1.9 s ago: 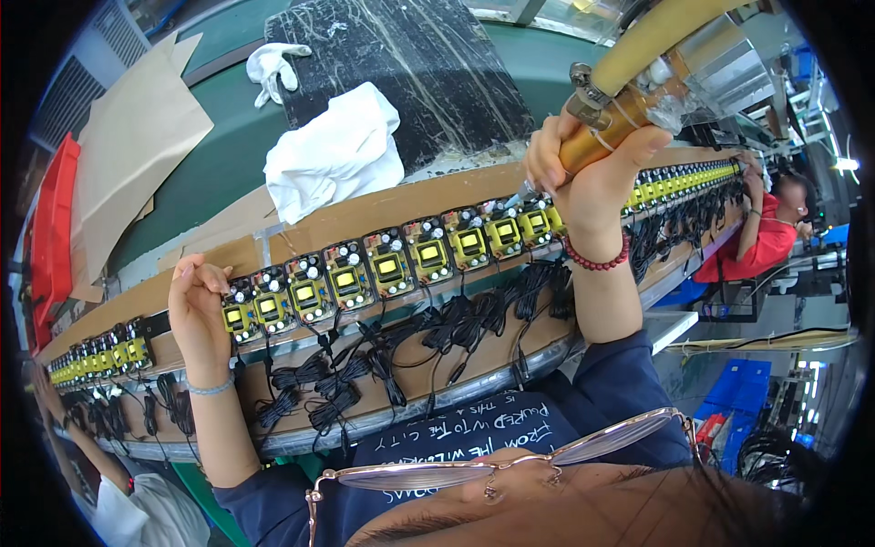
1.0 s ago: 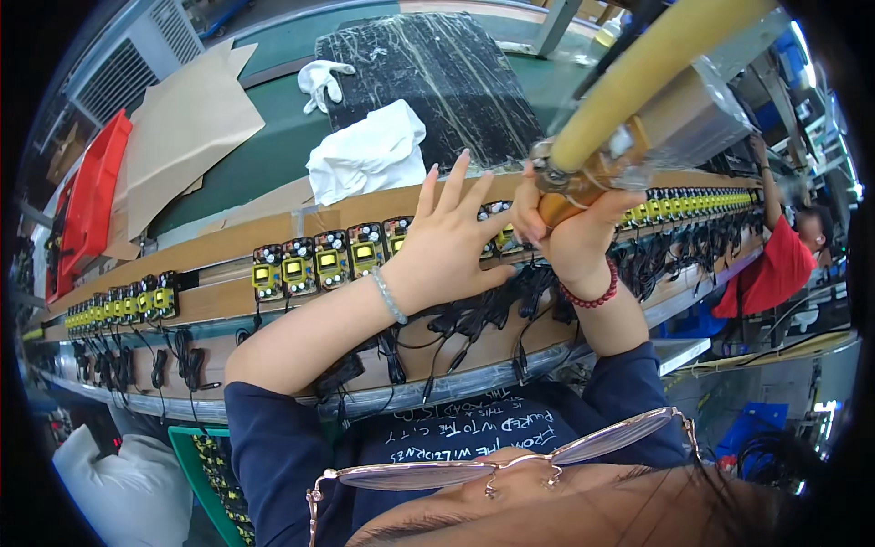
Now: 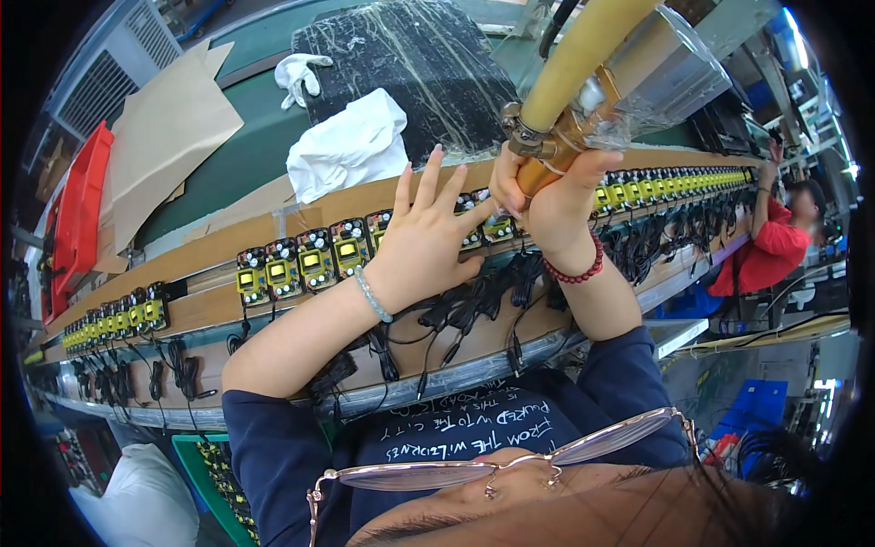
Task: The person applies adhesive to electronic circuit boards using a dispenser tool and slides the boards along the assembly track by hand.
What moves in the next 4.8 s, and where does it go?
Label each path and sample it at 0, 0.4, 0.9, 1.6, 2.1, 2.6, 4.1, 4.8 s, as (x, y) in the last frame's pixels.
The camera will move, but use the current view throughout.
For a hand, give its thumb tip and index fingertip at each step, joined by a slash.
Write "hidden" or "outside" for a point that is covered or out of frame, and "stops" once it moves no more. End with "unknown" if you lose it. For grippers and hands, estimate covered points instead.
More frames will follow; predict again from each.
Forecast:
adhesive dispenser with yellow hose: (585, 123) (588, 120) (606, 117) (614, 126) (625, 121) (647, 120) (676, 128) (665, 122)
left hand: (475, 259)/(492, 210) (469, 257)/(488, 206) (527, 244)/(522, 192) (508, 248)/(517, 194) (510, 246)/(520, 191) (546, 242)/(549, 179) (552, 241)/(565, 175) (580, 231)/(576, 186)
right hand: (628, 164)/(495, 119) (629, 148)/(531, 175) (625, 142)/(552, 175) (632, 156)/(539, 149) (649, 154)/(562, 167) (659, 146)/(590, 164) (691, 153)/(622, 156) (686, 149)/(619, 136)

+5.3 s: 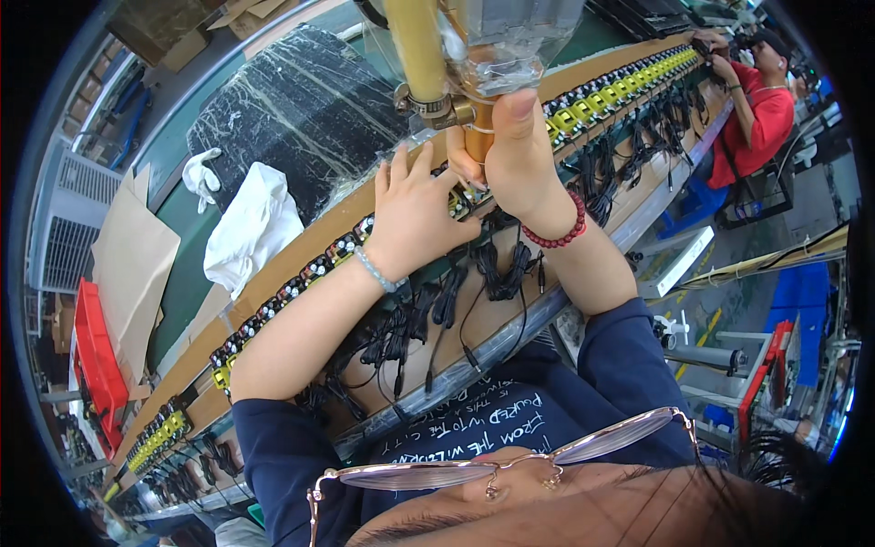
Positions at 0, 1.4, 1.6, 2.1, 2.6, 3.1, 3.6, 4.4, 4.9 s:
adhesive dispenser with yellow hose: (489, 68) (519, 34) (526, 40) (523, 44) (575, 27) (556, 28) (568, 31) (568, 33) (376, 11)
left hand: (471, 222)/(463, 170) (497, 197)/(486, 142) (495, 200)/(488, 144) (494, 206)/(485, 149) (525, 191)/(512, 129) (523, 186)/(514, 134) (521, 189)/(519, 133) (519, 188)/(513, 129) (234, 276)/(230, 266)
right hand: (518, 88)/(447, 115) (552, 61)/(473, 87) (550, 60)/(490, 97) (544, 66)/(492, 102) (600, 50)/(526, 82) (585, 50)/(513, 74) (605, 56)/(514, 74) (599, 54)/(523, 71) (401, 37)/(402, 70)

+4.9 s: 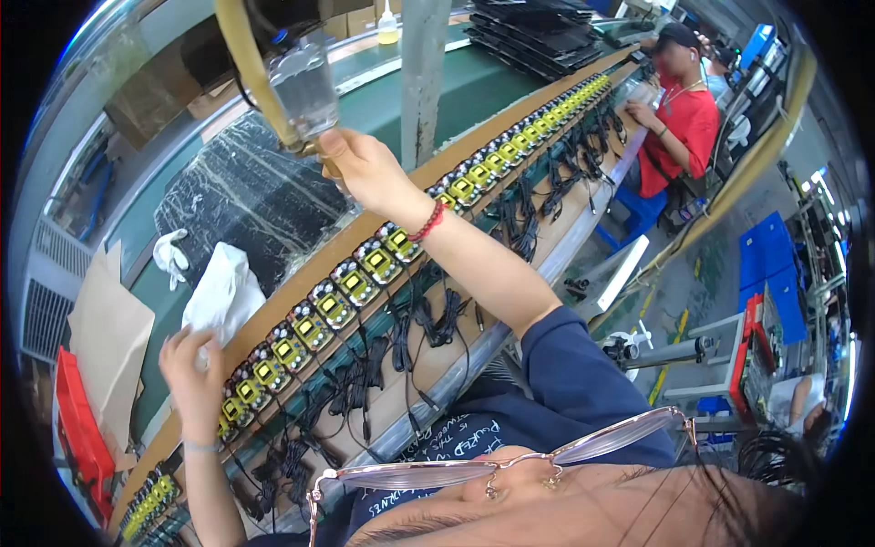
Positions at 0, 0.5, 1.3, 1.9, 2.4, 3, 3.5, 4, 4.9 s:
adhesive dispenser with yellow hose: (309, 109) (271, 204) (271, 204) (271, 204) (271, 204) (271, 204) (271, 204) (179, 290) (228, 200)
short row of yellow circuit boards: (298, 342) (298, 342) (222, 414) (220, 418) (237, 415) (266, 387) (244, 401) (207, 438) (208, 416)
long row of yellow circuit boards: (500, 159) (500, 159) (411, 220) (477, 166) (525, 139) (559, 122) stops
left hand: (212, 346)/(208, 337) (148, 477)/(139, 472) (188, 442)/(177, 436) (194, 440)/(178, 434) (201, 441)/(183, 434) (210, 451)/(185, 431) (147, 442)/(169, 428) (151, 447)/(172, 436) (164, 453)/(185, 447)
right hand: (329, 132)/(335, 158) (299, 302)/(309, 246) (327, 306)/(321, 283) (402, 231)/(396, 206) (529, 136)/(538, 119) (321, 267)/(328, 269) (323, 250)/(324, 285) (190, 357)/(189, 337) (232, 237)/(229, 249)

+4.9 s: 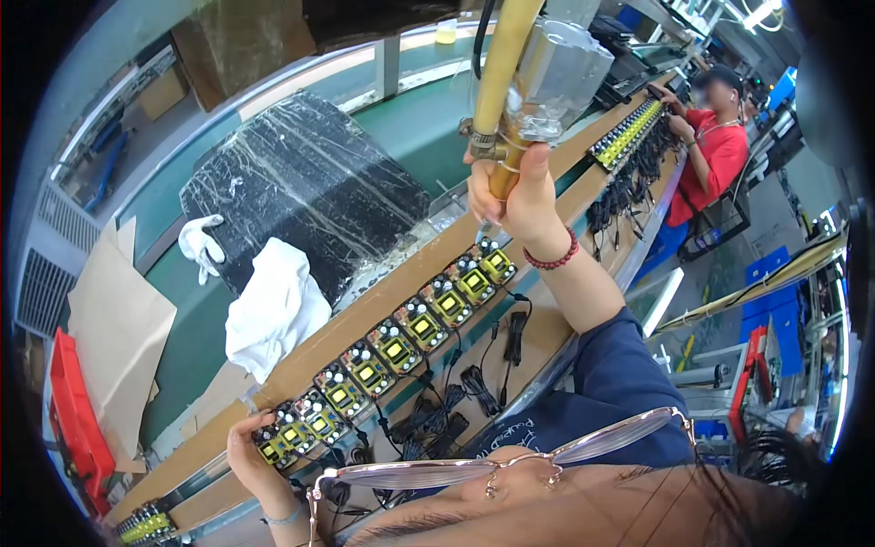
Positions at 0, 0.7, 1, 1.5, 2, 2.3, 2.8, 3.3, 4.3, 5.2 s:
adhesive dispenser with yellow hose: (530, 115) (509, 124) (511, 118) (538, 109) (543, 113) (513, 127) (497, 130) (493, 128) (539, 154) (500, 143)
short row of yellow circuit boards: (383, 358) (382, 361) (383, 360) (383, 359) (387, 355) (375, 366) (374, 368) (376, 366) (380, 361) (368, 375)
left hand: (229, 432)/(258, 422) (235, 430)/(262, 422) (238, 430)/(265, 423) (242, 429)/(266, 421) (262, 440)/(272, 410) (274, 452)/(272, 404) (282, 451)/(278, 409) (286, 449)/(283, 410) (275, 447)/(274, 400) (285, 455)/(285, 413)
right hand: (549, 145)/(465, 164) (522, 145)/(472, 180) (525, 140)/(473, 172) (550, 129)/(483, 148) (568, 137)/(466, 147) (537, 162)/(442, 164) (514, 162)/(455, 193) (515, 158)/(457, 187) (571, 186)/(441, 179) (527, 193)/(447, 215)

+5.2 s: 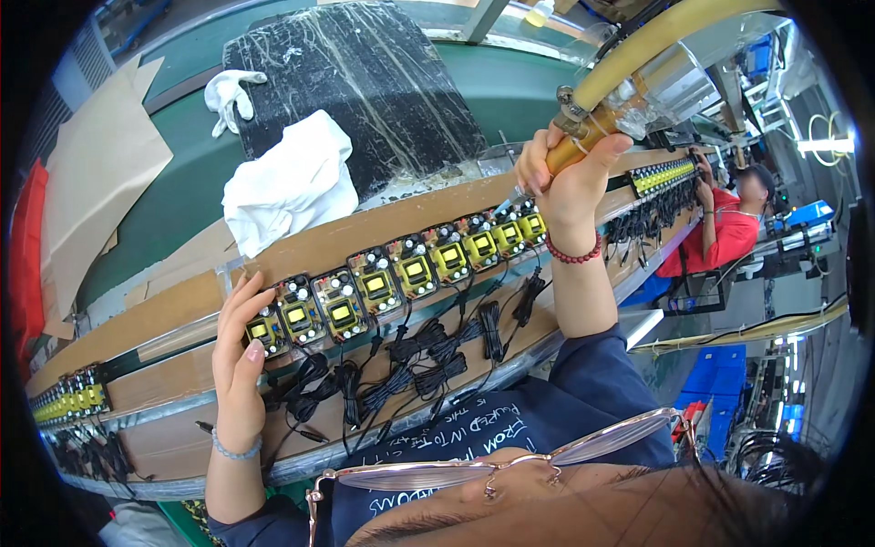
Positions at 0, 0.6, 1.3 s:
adhesive dispenser with yellow hose: (622, 107) (630, 105) (637, 119)
left hand: (260, 344)/(271, 294) (256, 342)/(272, 304) (262, 348)/(256, 322)
right hand: (641, 149)/(548, 143) (655, 140)/(548, 108) (663, 156)/(541, 103)

